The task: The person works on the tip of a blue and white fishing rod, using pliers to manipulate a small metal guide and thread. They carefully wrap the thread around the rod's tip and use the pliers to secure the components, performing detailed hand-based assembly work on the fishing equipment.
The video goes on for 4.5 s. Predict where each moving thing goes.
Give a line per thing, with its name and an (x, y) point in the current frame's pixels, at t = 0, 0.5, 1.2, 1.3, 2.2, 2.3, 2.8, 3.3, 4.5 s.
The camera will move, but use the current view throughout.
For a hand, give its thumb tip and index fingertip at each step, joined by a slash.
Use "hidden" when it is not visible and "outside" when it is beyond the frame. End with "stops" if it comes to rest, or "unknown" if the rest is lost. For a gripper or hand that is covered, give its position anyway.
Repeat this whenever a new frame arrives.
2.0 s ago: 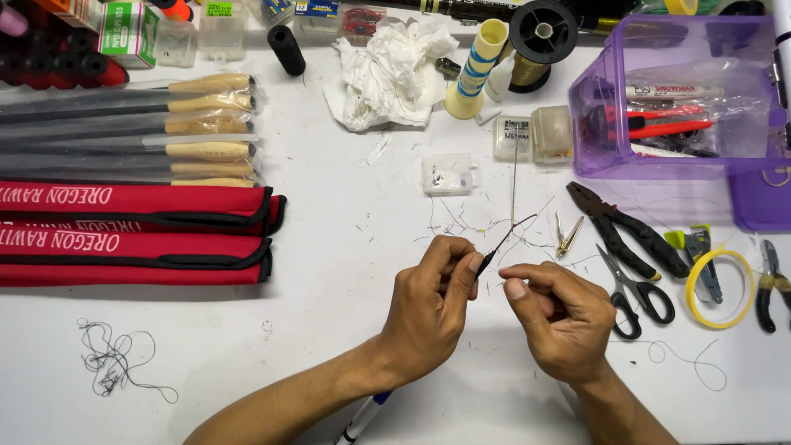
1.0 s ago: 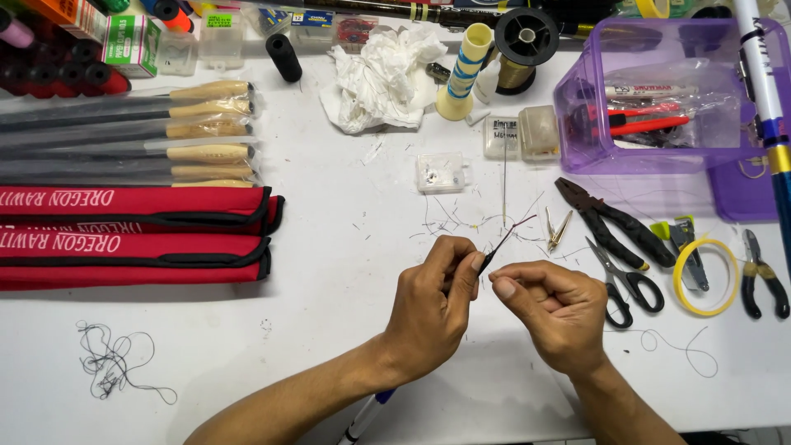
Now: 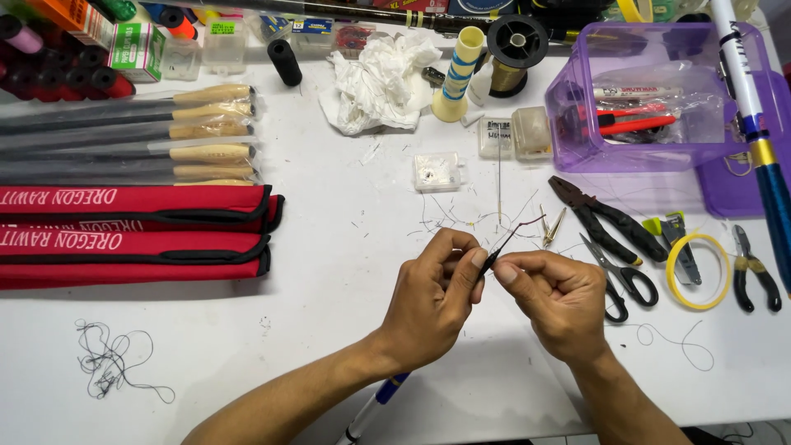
blue and white fishing rod: (395, 381) (402, 378) (371, 417) (370, 418) (397, 362) stops
left hand: (479, 255)/(479, 266) (485, 253)/(477, 264) (486, 273)/(492, 252) (484, 273)/(492, 252) (469, 258)/(479, 245) (466, 256)/(479, 247) (476, 264)/(479, 246) (470, 260)/(483, 246) (481, 270)/(491, 254)
right hand: (501, 268)/(498, 273) (504, 265)/(497, 272) (505, 258)/(497, 260) (502, 257)/(494, 261) (514, 254)/(510, 268) (513, 254)/(509, 268) (512, 267)/(511, 277) (514, 258)/(512, 271) (514, 260)/(513, 275)

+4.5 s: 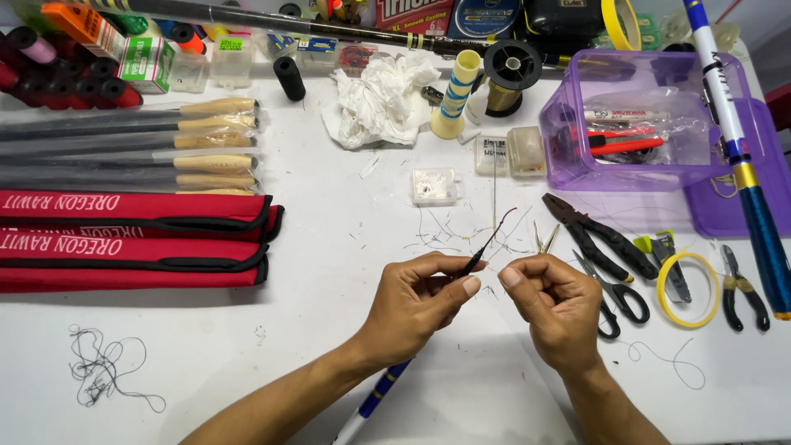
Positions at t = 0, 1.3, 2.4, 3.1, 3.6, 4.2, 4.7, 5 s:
blue and white fishing rod: (394, 372) (396, 368) (392, 373) (391, 374) (389, 371) (382, 359) stops
long thin dark thread: (643, 346) (640, 346) (633, 346) (624, 359) (633, 365) (694, 403) (677, 348) (657, 401)
left hand: (476, 281)/(486, 266) (466, 269)/(487, 271) (462, 268)/(476, 270) (463, 269)/(476, 279) (470, 275)/(471, 271) (459, 259)/(451, 267) (455, 251)/(449, 259) (457, 252)/(450, 260)
right hand: (508, 272)/(506, 287) (507, 272)/(505, 285) (502, 274)/(501, 284) (499, 273)/(498, 285) (488, 280)/(487, 286) (735, 365)/(720, 379) outside (716, 364)/(720, 345)

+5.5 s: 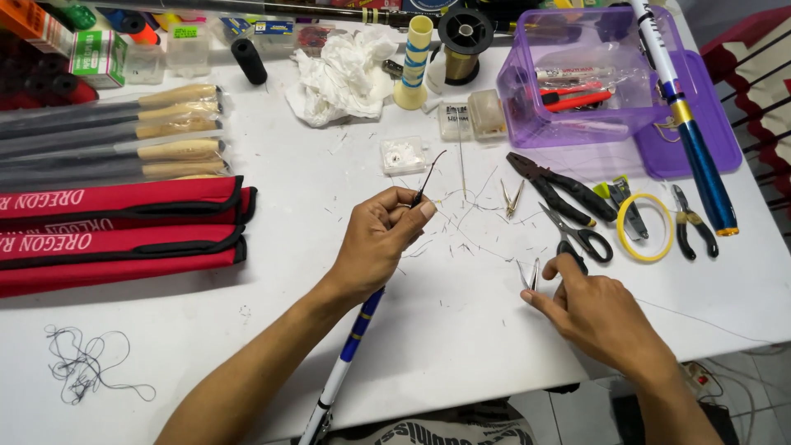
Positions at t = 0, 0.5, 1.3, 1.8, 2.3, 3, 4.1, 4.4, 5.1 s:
long thin dark thread: (661, 308) (661, 308) (661, 308) (661, 308) (661, 308) (661, 308) (661, 308) (661, 308) (583, 295)
brass-colored nail clipper: (512, 200) (510, 204) (414, 171) (470, 150) (451, 189) (438, 191) (436, 194) (518, 151) (513, 186)
left hand: (431, 205)/(424, 218) (431, 208)/(435, 208) (424, 207)/(437, 210) (430, 208)/(435, 208) (427, 202)/(431, 201) (424, 202)/(430, 199) (424, 200)/(429, 197) (423, 196)/(418, 209) (425, 201)/(429, 200)
right hand: (527, 301)/(550, 279) (512, 196)/(520, 187) (408, 201)/(410, 167) (446, 186)/(467, 153) (451, 207)/(474, 168) (438, 212)/(462, 175) (433, 212)/(453, 187) (513, 150)/(529, 123) (462, 211)/(450, 206)

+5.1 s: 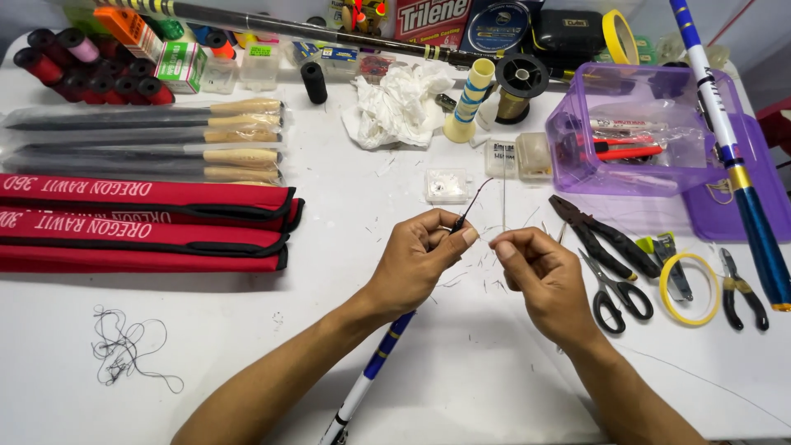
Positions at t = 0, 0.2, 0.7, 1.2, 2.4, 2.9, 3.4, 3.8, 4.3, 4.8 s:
blue and white fishing rod: (394, 333) (397, 330) (408, 324) (410, 324) (413, 327) (414, 328) (414, 329) (417, 330) (415, 333) (422, 344)
left hand: (471, 234)/(474, 233) (472, 247)/(468, 227) (471, 234)/(468, 234) (470, 230)/(482, 230) (480, 243)/(484, 234) (474, 241)/(477, 236) (474, 236)/(484, 235) (475, 241)/(483, 239) (479, 247)/(479, 238) (489, 253)/(497, 253)
right hand: (505, 248)/(492, 240) (511, 247)/(505, 246) (517, 254)/(514, 257) (518, 252)/(515, 256) (520, 252)/(517, 258) (519, 253)/(516, 260) (519, 254)/(516, 260) (520, 255)/(516, 260) (517, 256)/(513, 260) (527, 247)/(512, 250)

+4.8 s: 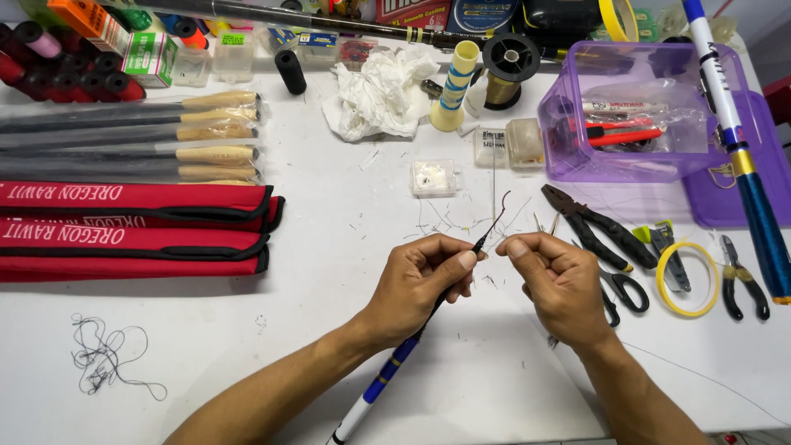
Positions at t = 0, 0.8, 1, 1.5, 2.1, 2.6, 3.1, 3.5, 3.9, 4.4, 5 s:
blue and white fishing rod: (403, 351) (399, 357) (401, 350) (398, 350) (400, 349) (401, 351) (403, 352) (391, 370) (376, 395) (376, 390) (384, 382)
left hand: (472, 255)/(482, 254) (471, 261)/(473, 264) (464, 253)/(479, 260) (473, 268)/(461, 254) (473, 267)/(474, 250) (469, 259)/(483, 264) (472, 264)/(475, 268) (477, 272)/(474, 250) (472, 274)/(478, 245) (470, 272)/(477, 245) (474, 274)/(473, 251)
right hand: (514, 246)/(499, 249) (498, 284)/(491, 276) (507, 272)/(502, 267) (507, 271)/(506, 267) (510, 270)/(510, 271) (510, 270)/(511, 271) (512, 272)/(510, 272) (511, 272)/(509, 272) (513, 277)/(511, 280) (511, 277)/(508, 277) (501, 284)/(501, 284)

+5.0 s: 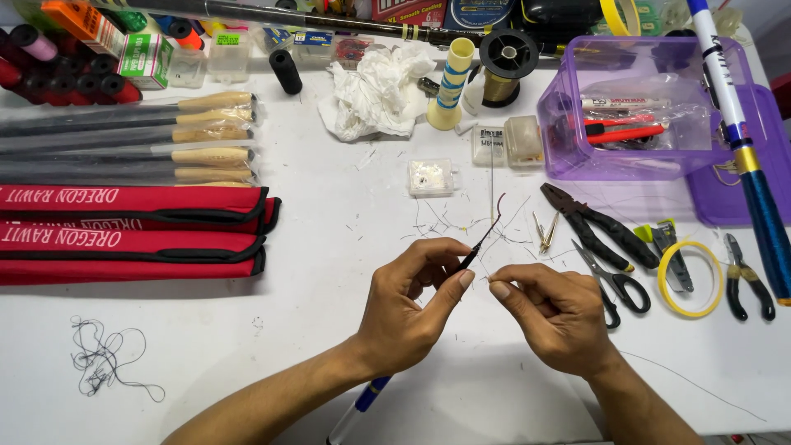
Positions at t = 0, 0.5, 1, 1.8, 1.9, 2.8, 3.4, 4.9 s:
blue and white fishing rod: (376, 387) (376, 388) (382, 375) (390, 358) stops
long thin dark thread: (641, 358) (643, 360) (643, 360) (642, 360) (642, 360) (648, 363) (651, 367) (652, 378)
left hand: (467, 277)/(467, 253) (465, 274)/(468, 255) (464, 270)/(453, 236) (466, 270)/(457, 266) (467, 269)/(457, 266) (457, 255)/(475, 267) (456, 255)/(475, 262) (470, 271)/(455, 256)
right hand: (497, 286)/(496, 286) (497, 285)/(496, 284) (501, 286)/(497, 281) (499, 279)/(496, 271) (501, 279)/(498, 271) (505, 275)/(506, 271) stops

